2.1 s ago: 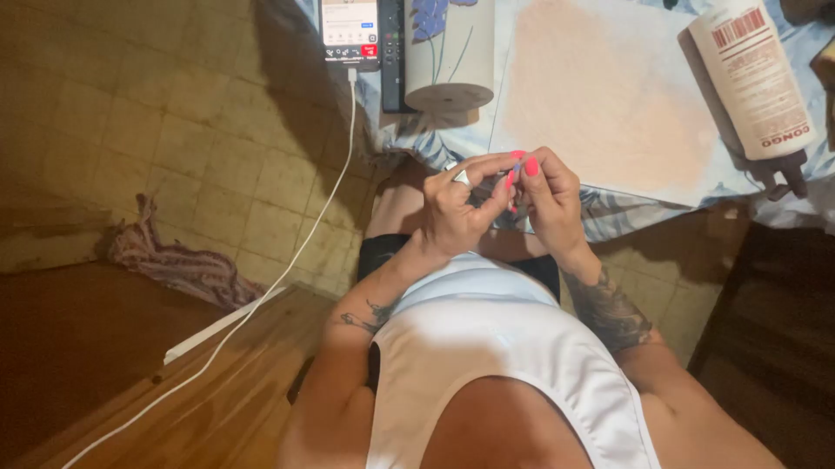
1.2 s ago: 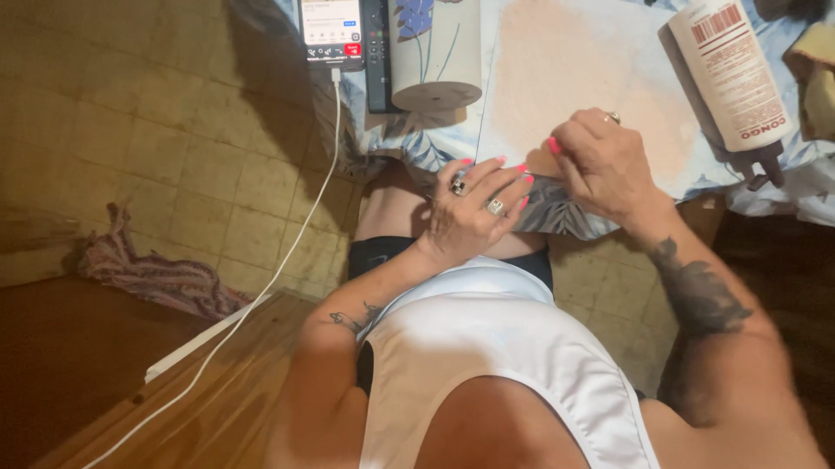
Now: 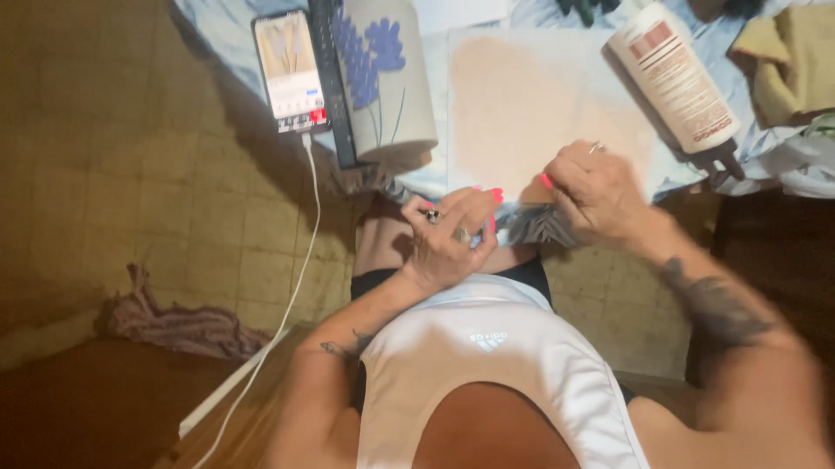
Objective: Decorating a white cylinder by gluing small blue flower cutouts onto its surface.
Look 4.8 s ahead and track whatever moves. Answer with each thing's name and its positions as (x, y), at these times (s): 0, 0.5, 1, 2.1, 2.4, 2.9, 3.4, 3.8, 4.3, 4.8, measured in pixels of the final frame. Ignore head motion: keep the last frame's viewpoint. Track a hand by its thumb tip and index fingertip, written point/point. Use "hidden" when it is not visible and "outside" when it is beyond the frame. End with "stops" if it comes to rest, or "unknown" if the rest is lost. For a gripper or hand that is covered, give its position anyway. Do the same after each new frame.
small blue petal cutout: hidden (515, 145) (505, 159) hidden hidden hidden (492, 177) (487, 177) (484, 178) hidden
left hand: (489, 222)/(505, 202) (503, 157)/(519, 131) (499, 165)/(508, 148) (469, 210)/(481, 193) (467, 210)/(479, 195) (483, 188)/(488, 158) (486, 183)/(494, 166) (485, 183)/(490, 167) (482, 185)/(486, 168) (464, 210)/(475, 195)
right hand: (549, 190)/(556, 188) (526, 141)/(506, 157) (511, 152)/(499, 174) (483, 179)/(493, 172) (467, 165)/(478, 157) (505, 180)/(507, 196) (501, 169)/(491, 191) (489, 170)/(488, 187) (491, 171)/(486, 189) (475, 166)/(488, 164)

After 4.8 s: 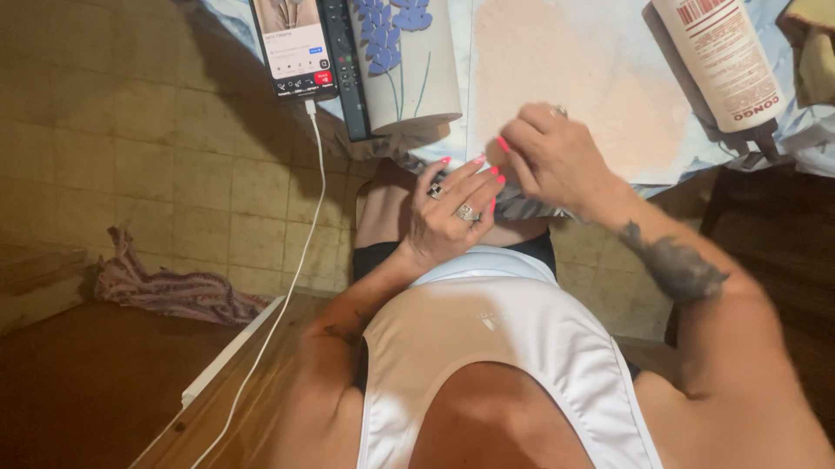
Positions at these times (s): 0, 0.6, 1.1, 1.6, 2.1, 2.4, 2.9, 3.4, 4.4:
left hand: (491, 196)/(505, 181) (484, 194)/(504, 182) (484, 199)/(504, 182) (507, 177)/(520, 148) (516, 174)/(527, 160) (512, 174)/(522, 162) (505, 177)/(512, 160) (484, 194)/(503, 183) (527, 168)/(534, 151)
right hand: (502, 147)/(515, 144) (550, 172)/(542, 168) (527, 169)/(525, 163) (535, 165)/(523, 180) (531, 158)/(525, 179) (529, 157)/(523, 178) (521, 159)/(513, 171) (497, 141)/(513, 140) (542, 152)/(529, 171)

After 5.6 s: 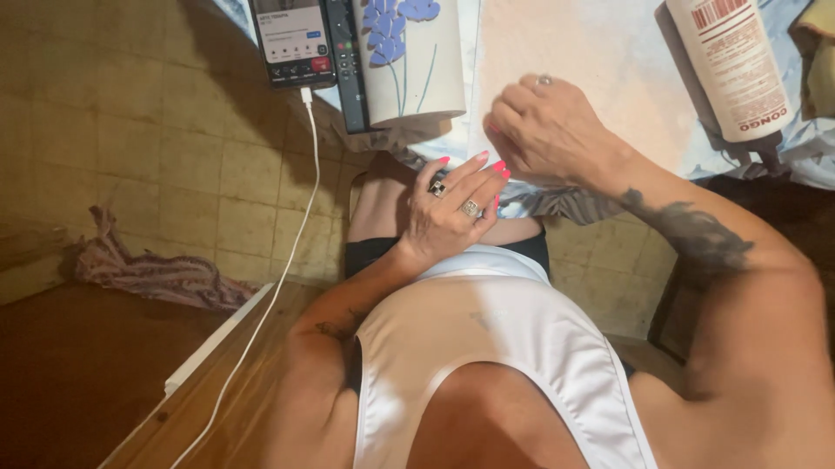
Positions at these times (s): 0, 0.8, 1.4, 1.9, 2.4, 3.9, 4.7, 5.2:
white glue bottle with dark nozzle: (732, 66) (732, 66) (732, 66) (732, 66) (732, 66) (732, 66) (732, 66) outside
small blue petal cutout: hidden hidden (585, 134) (570, 113) (568, 128) (580, 136) (584, 148) (594, 151)
left hand: (490, 191)/(505, 179) (494, 195)/(512, 176) (576, 165)/(602, 113) (560, 132)/(575, 101) (559, 144)/(573, 118) (569, 145)/(591, 115) (580, 155)/(581, 148) (595, 153)/(588, 142)
right hand: (487, 121)/(509, 126) (561, 179)/(551, 171) (606, 119)/(576, 144) (592, 111)/(557, 133) (583, 117)/(553, 145) (585, 139)/(578, 134) (666, 93)/(682, 55) outside

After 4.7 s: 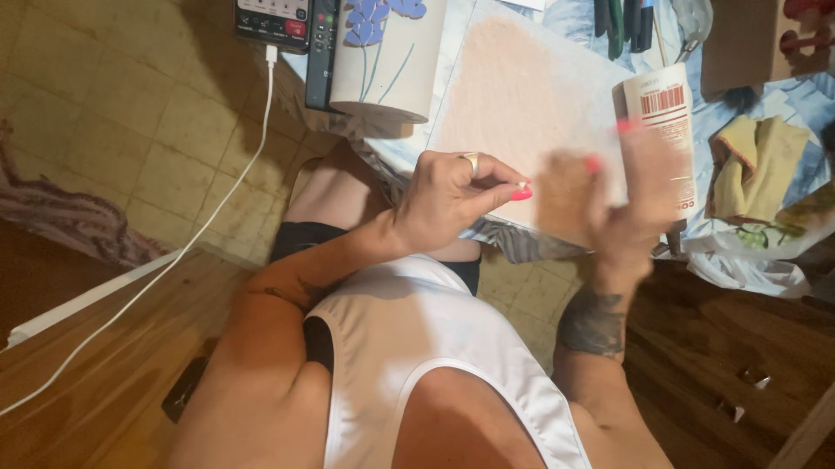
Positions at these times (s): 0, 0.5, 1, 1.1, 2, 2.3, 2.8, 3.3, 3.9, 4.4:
white glue bottle with dark nozzle: (663, 141) (762, 200) (734, 225) (732, 226) (721, 148) (681, 140) stops
small blue petal cutout: (523, 185) (531, 190) (539, 196) (537, 196) (532, 218) (526, 208) (517, 191) (508, 174) (507, 171) (501, 159)
left hand: (518, 190)/(521, 184) (531, 192)/(527, 180) (533, 194)/(524, 187) (534, 197)/(524, 188) (536, 233)/(526, 220) (511, 182)/(512, 184) (497, 164)/(505, 166) (465, 149)/(502, 165) (454, 160)/(504, 170) (449, 151)/(499, 160)
right hand: (601, 157)/(620, 127) (765, 225)/outside (718, 267)/(755, 199) (718, 267)/(753, 201) (691, 156)/(739, 158) (657, 172)/(657, 171) (503, 185)/(504, 169) (511, 183)/(513, 177) (509, 178)/(511, 166) (509, 161)/(509, 155)

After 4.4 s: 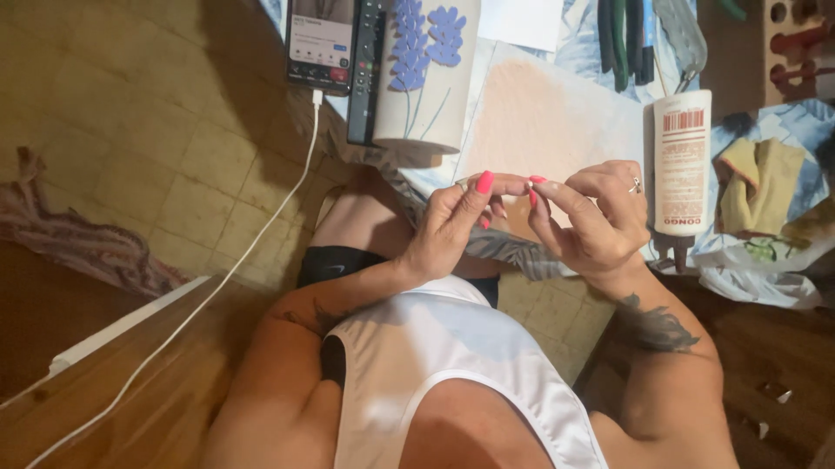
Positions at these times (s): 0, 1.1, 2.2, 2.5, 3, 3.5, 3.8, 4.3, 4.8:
small blue petal cutout: (530, 186) (510, 155) (520, 128) (525, 84) (507, 47) (508, 41) (507, 40) (483, 23) (473, 1)
left hand: (483, 180)/(526, 186) (467, 164)/(506, 157) (434, 171)/(479, 162) (352, 68)/(302, 0) (354, 70)/(307, 4) (328, 55)/outside (321, 47)/outside (317, 48)/(308, 0) (308, 49)/(302, 8)
right hand: (538, 188)/(538, 182) (516, 156)/(522, 151) (529, 131)/(532, 117) (536, 82)/(537, 74) (514, 51)/(518, 33) (519, 43)/(521, 28) (516, 41)/(519, 27) (491, 25)/(496, 7) outside

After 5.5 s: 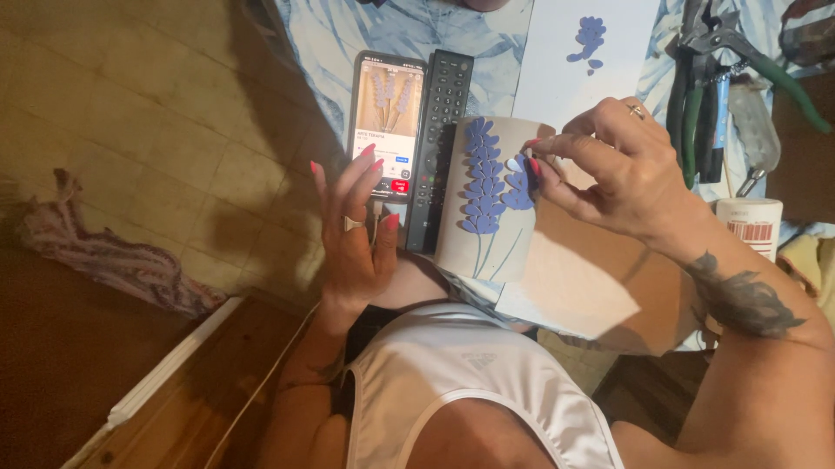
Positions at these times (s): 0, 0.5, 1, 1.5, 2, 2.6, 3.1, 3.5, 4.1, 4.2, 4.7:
right hand: (536, 159)/(539, 142) (533, 156)/(541, 141) (534, 149)/(539, 141) (560, 146)/(549, 137) (553, 153)/(539, 147) (546, 154)/(537, 149) (545, 225)/(535, 146) (537, 231)/(524, 156) (625, 148)/(613, 180) (590, 158)/(580, 155) (563, 169)/(540, 157)

